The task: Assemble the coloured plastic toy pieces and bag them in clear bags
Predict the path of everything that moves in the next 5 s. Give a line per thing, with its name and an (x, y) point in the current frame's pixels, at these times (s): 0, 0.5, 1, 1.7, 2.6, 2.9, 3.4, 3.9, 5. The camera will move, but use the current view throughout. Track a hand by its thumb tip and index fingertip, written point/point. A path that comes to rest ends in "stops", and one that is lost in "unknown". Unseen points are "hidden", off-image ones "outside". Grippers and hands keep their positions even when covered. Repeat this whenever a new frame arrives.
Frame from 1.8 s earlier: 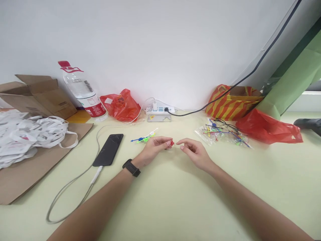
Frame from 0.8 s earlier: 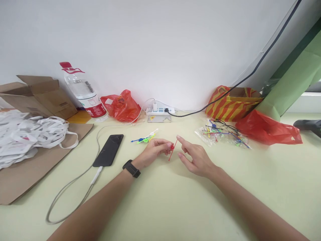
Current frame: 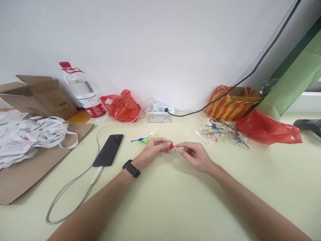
red plastic arrow spinner: (172, 146) (166, 136) (159, 131) (167, 140) stops
black round spinner base: hidden (162, 148) (162, 148) (161, 146) (169, 149) (173, 150) (173, 148) (173, 150) (171, 145)
black plastic arrow: hidden (195, 150) hidden hidden (183, 149) (181, 144) (174, 144) (174, 148) (172, 145)
left hand: (171, 145)/(172, 145) (163, 136)/(165, 135) (163, 133)/(161, 129) (165, 146)/(169, 138) (177, 151)/(175, 151) (177, 155)/(176, 149) (176, 152)/(177, 148) (176, 154)/(178, 150) (174, 150)/(171, 147)
right hand: (181, 151)/(176, 150) (173, 165)/(165, 156) (183, 151)/(179, 146) (190, 150)/(183, 146) (186, 150)/(183, 152) (186, 147)/(185, 149) (180, 147)/(177, 146) (180, 150)/(175, 152) (176, 155)/(172, 147)

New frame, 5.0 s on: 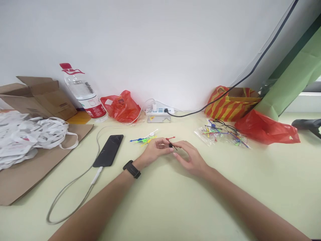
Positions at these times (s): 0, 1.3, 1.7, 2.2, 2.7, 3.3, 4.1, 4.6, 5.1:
red plastic arrow spinner: (168, 139) (168, 139) (168, 139) (168, 139) (168, 139) (168, 139) (168, 139) (168, 145) (169, 146)
black round spinner base: (171, 145) (169, 138) (167, 135) (168, 134) (165, 133) (165, 136) (163, 135) (161, 134) (161, 131)
black plastic arrow: (172, 145) (171, 139) (168, 134) (170, 134) (166, 133) (166, 136) (167, 143) (162, 134) (162, 132)
left hand: (174, 150)/(171, 147) (171, 142)/(169, 138) (168, 138)/(166, 135) (169, 138)/(168, 135) (164, 137)/(164, 134) (165, 138)/(167, 137) (166, 147)/(171, 148) (162, 136)/(165, 134) (162, 133)/(161, 130)
right hand: (176, 155)/(172, 147) (185, 138)/(181, 133) (196, 132)/(199, 156) (193, 132)/(192, 152) (190, 134)/(185, 143) (176, 153)/(172, 147) (176, 152)/(172, 151) (174, 155)/(168, 144) (171, 159)/(164, 148)

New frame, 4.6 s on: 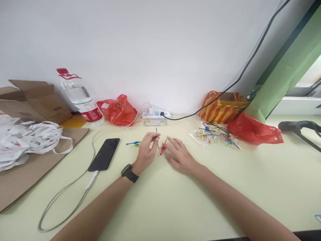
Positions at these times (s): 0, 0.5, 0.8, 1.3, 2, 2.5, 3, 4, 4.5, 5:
black round spinner base: (157, 137) (157, 135) (163, 138) (167, 139) (166, 141) (164, 139) (166, 139) (166, 140) (163, 141) (162, 140)
black plastic arrow: (157, 137) (158, 135) (165, 138) (168, 140) (168, 141) (165, 139) (168, 139) (167, 140) (164, 139) (162, 139)
left hand: (158, 139)/(161, 137) (158, 136)/(157, 133) (163, 139)/(163, 137) (168, 142)/(166, 140) (166, 143)/(166, 140) (164, 140)/(164, 137) (165, 141)/(166, 138) (164, 142)/(165, 139) (165, 142)/(162, 142) (165, 142)/(162, 144)
right hand: (169, 157)/(164, 147) (167, 161)/(160, 151) (176, 152)/(170, 140) (188, 138)/(192, 159) (186, 139)/(186, 157) (182, 140)/(178, 142) (186, 137)/(191, 157) (197, 128)/(190, 146) (196, 128)/(190, 147) (193, 130)/(189, 147)

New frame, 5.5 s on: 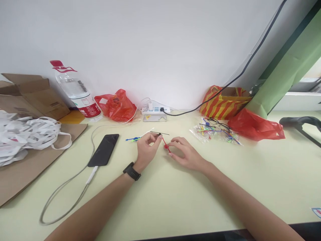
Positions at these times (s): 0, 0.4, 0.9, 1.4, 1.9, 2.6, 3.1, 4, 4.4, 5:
red plastic arrow spinner: (167, 146) (167, 146) (167, 146) (168, 153) (171, 156) stops
black round spinner base: (159, 135) (162, 143) (161, 147) (163, 157) (165, 160) stops
black plastic arrow: (160, 133) (163, 143) (161, 146) (163, 159) stops
white plastic arrow spinner: (149, 132) (149, 132) (158, 139) (172, 149) stops
blue plastic arrow spinner: (135, 139) (135, 139) (135, 139) (156, 142) (158, 144) (160, 147) stops
clear plastic bag: hidden hidden hidden hidden (199, 128) (175, 114) (171, 97) (163, 130) (165, 130) (173, 135)
left hand: (163, 137)/(156, 142) (163, 146)/(165, 144) (163, 141)/(158, 131) (170, 156)/(177, 151) (162, 140)/(165, 137) (173, 121)/(173, 119) (161, 109)/(166, 113) (156, 143)/(154, 143) (148, 138)/(145, 139) (178, 141)/(181, 132)
right hand: (171, 154)/(168, 149) (174, 150)/(173, 148) (175, 147)/(170, 142) (186, 129)/(190, 125) (190, 124)/(194, 122) (189, 115)/(187, 107) (189, 103)/(192, 101) (177, 122)/(176, 112) (176, 121)/(173, 114) (172, 118)/(167, 111)

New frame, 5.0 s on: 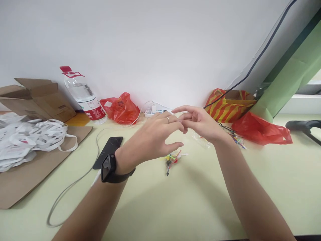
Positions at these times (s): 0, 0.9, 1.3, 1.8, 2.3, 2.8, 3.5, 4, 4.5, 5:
red plastic arrow spinner: (176, 160) (176, 160) (176, 160) (176, 160) (176, 160) (184, 135) (177, 127) (158, 152) (150, 136) (160, 145)
white plastic arrow spinner: (180, 155) (180, 155) (180, 155) (180, 155) (180, 155) (180, 155) (180, 155) (180, 155) (177, 143) (187, 116)
clear plastic bag: (178, 139) (180, 139) (178, 136) (157, 125) (151, 136) (158, 135) (170, 141) (163, 141) (152, 129) (161, 133)
left hand: (183, 146)/(186, 137) (186, 139)/(185, 139) (177, 140)/(176, 144) (148, 124)/(151, 124) (146, 129)/(150, 130) (156, 131)/(154, 134) (173, 143)/(174, 148) (164, 136)/(164, 140) (149, 124)/(149, 125) (161, 129)/(160, 132)
right hand: (177, 123)/(171, 115) (186, 142)/(164, 126) (185, 143)/(169, 122) (177, 141)/(177, 141) (181, 155)/(180, 153) (191, 127)/(190, 127) (183, 114)/(182, 111) (180, 128)/(179, 129) (176, 144)/(175, 143) (187, 115)/(187, 117)

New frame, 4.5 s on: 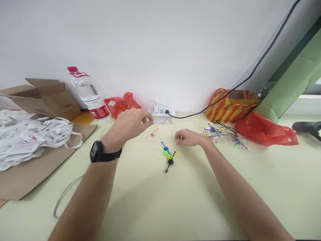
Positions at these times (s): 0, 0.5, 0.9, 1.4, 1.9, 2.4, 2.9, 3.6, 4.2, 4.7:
red plastic arrow spinner: (152, 135) (159, 143) (159, 145) (167, 146) (171, 149) (163, 136) (155, 138) (159, 142) (165, 141) (168, 141)
black round spinner base: (171, 162) (171, 162) (171, 162) (171, 162) (171, 162) (171, 162) (171, 160) (181, 108) (161, 139) (160, 141)
black plastic arrow: (171, 162) (171, 162) (171, 162) (171, 162) (171, 162) (171, 162) (171, 160) (180, 110) (162, 140) (161, 141)
white plastic arrow spinner: (178, 142) (189, 113) (190, 109) (184, 106) (174, 114) hidden hidden hidden hidden hidden
yellow plastic arrow spinner: (170, 157) (170, 157) (170, 157) (170, 157) (170, 157) (170, 157) (170, 157) (170, 157) (170, 157) (172, 147)
clear plastic bag: (154, 128) (163, 131) (167, 132) (171, 133) (171, 138) (163, 127) (156, 130) (162, 134) (165, 134) (162, 135)
left hand: (151, 122)/(151, 124) (163, 127)/(162, 130) (167, 130)/(167, 134) (170, 127)/(171, 130) (176, 132)/(171, 134) (162, 120)/(157, 122) (159, 120)/(153, 122) (164, 128)/(164, 132) (162, 124)/(162, 127) (162, 125)/(161, 128)
right hand: (178, 143)/(177, 142) (189, 114)/(189, 116) (188, 109)/(190, 107) (193, 100)/(192, 105) (177, 118)/(177, 127) (185, 122)/(182, 125) (176, 154)/(176, 155) (193, 106)/(192, 107) (182, 114)/(179, 116) (172, 143)/(170, 143)

